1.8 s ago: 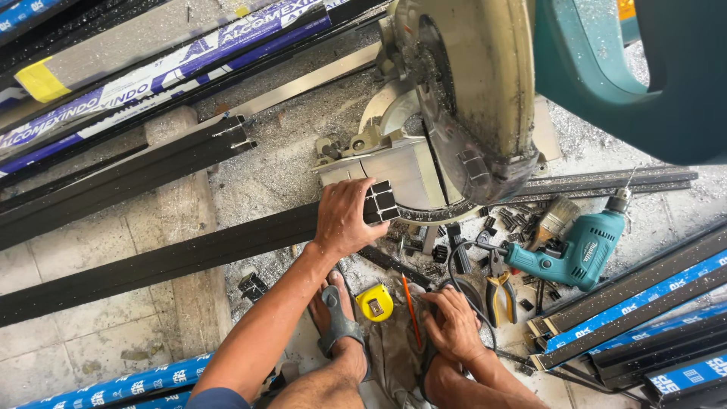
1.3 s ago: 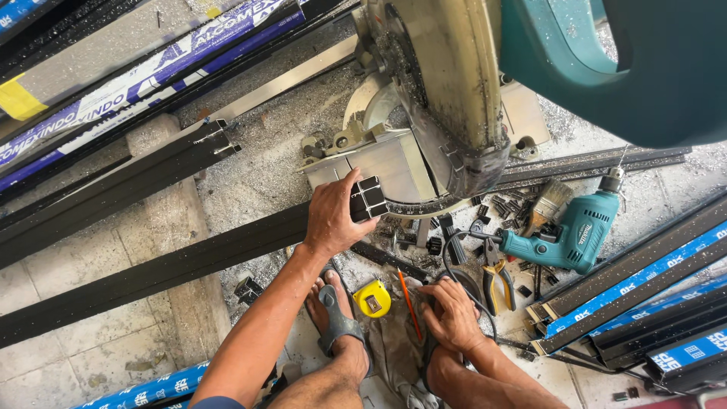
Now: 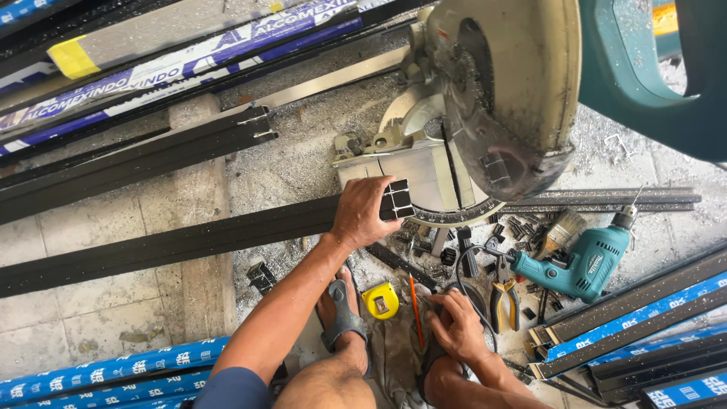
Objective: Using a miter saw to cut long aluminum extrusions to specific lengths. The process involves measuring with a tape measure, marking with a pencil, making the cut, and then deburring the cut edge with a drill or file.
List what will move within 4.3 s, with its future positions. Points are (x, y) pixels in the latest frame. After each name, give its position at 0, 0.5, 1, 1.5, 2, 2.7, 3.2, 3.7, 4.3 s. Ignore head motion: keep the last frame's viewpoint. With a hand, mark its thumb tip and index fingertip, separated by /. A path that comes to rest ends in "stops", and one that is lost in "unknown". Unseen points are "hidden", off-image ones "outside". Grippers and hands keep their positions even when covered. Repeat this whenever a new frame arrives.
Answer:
long black aluminum extrusion: (204, 239) (185, 254) (205, 233) (203, 220) (196, 221) stops
teal and beige miter saw: (517, 89) (517, 89) (515, 62) (510, 107) (499, 129) stops
left hand: (402, 225)/(394, 185) (379, 276)/(379, 264) (355, 223)/(324, 159) (363, 211)/(333, 166) stops
right hand: (431, 320)/(430, 306) (630, 105)/outside (643, 44)/outside (606, 165)/outside (572, 219)/(652, 132) (566, 223)/(645, 147) stops

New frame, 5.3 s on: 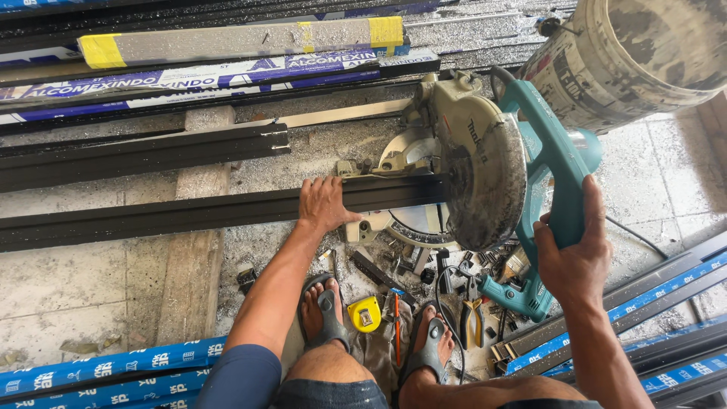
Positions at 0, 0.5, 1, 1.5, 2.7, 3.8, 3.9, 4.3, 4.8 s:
long black aluminum extrusion: (222, 210) (218, 211) (218, 211) (217, 211) (215, 211) (227, 228) (230, 227) (240, 219) (244, 218)
teal and beige miter saw: (493, 164) (492, 163) (493, 164) (493, 164) (491, 164) (525, 124) stops
left hand: (367, 225)/(338, 185) (367, 226)/(338, 188) (368, 225)/(337, 190) (368, 225)/(337, 192) (368, 225)/(336, 191) (350, 257)/(340, 212) (366, 259)/(359, 213) (399, 249)/(394, 199) (402, 241)/(402, 196)
right hand: (544, 232)/(593, 184) (541, 234)/(591, 186) (541, 235)/(591, 189) (542, 235)/(591, 189) (539, 234)/(590, 192) (401, 327)/(394, 288) (404, 324)/(399, 283) (412, 241)/(406, 194) (413, 238)/(406, 194)

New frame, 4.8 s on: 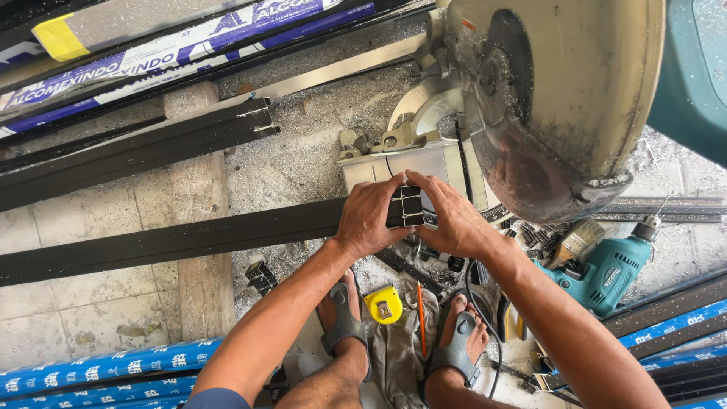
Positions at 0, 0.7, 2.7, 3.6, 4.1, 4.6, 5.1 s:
long black aluminum extrusion: (210, 235) (223, 232) (196, 242) (202, 248) stops
teal electric drill: (605, 276) (605, 276) (704, 408) (426, 196) (429, 197) (429, 197) (418, 199)
right hand: (421, 234)/(408, 181) (442, 263)/(472, 213) outside (398, 264)/(435, 208) (403, 262)/(442, 202) (402, 263)/(444, 199) (396, 255)/(428, 199)

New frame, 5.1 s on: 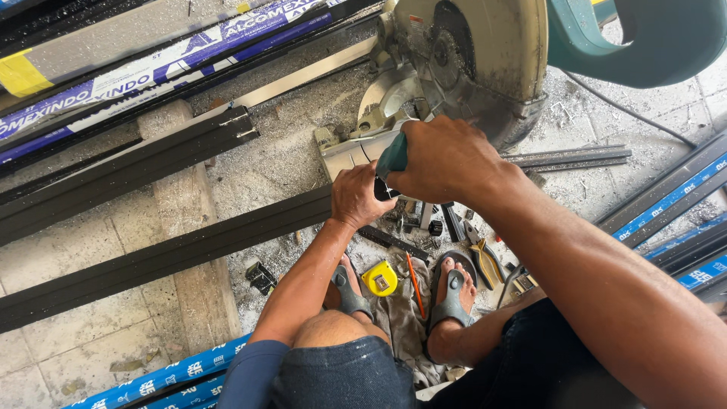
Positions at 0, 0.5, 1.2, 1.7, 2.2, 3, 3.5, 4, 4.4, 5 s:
teal electric drill: (396, 156) (396, 158) (396, 159) (396, 160) (397, 160) (408, 160) (411, 175) (409, 176) (407, 176) (400, 184)
right hand: (391, 191)/(407, 147) (393, 189)/(407, 156) (392, 187)/(408, 158) (393, 187)/(410, 158) (394, 188)/(411, 158) (409, 197)/(424, 167) (416, 206)/(426, 182) (414, 206)/(424, 182) (413, 206)/(422, 183) (403, 212)/(414, 193)

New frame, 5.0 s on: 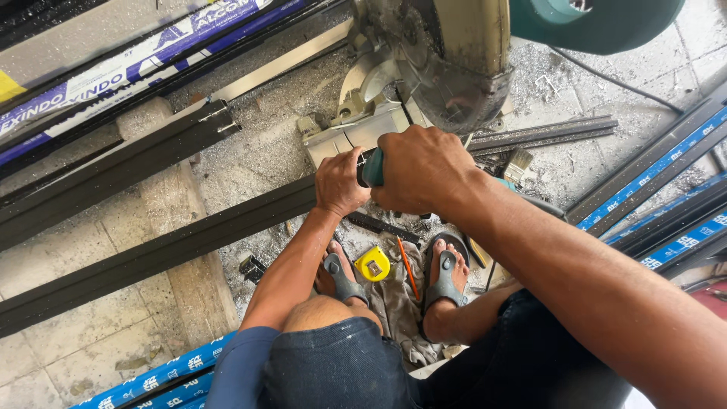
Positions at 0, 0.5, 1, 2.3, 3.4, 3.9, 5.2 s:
long black aluminum extrusion: (193, 239) (192, 238) (193, 238) (186, 239) (123, 274) (84, 285) (173, 246)
teal electric drill: (376, 168) (373, 171) (375, 173) (369, 158) (329, 218) (353, 199) (360, 162)
left hand: (368, 188)/(363, 153) (372, 189)/(363, 153) (376, 190)/(363, 154) (388, 222)/(366, 190) (328, 216)/(292, 189) (344, 207)/(310, 183) (336, 210)/(300, 188)
right hand: (380, 196)/(392, 176) (383, 195)/(391, 175) (385, 195)/(393, 176) (402, 188)/(405, 158) (373, 235)/(365, 194) (385, 203)/(397, 166) (377, 181)/(394, 146)

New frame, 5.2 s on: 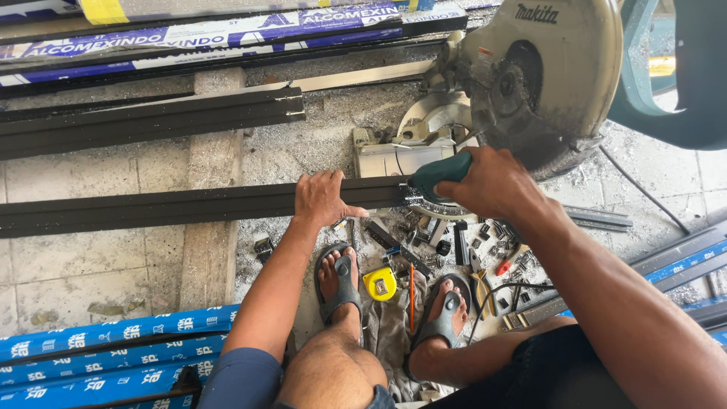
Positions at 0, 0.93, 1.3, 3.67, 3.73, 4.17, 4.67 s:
long black aluminum extrusion: (210, 203) (252, 203) (253, 222) (250, 270) (269, 256) (269, 210) outside
teal electric drill: (445, 176) (622, 289) (591, 296) (558, 258) stops
left hand: (369, 220)/(341, 191) (363, 220)/(338, 184) (358, 234)/(347, 203) unknown
right hand: (435, 202)/(455, 177) (620, 305)/(627, 291) (612, 306)/(592, 301) (422, 285)/(430, 261) (418, 288)/(424, 256) (527, 285)/(557, 231) outside

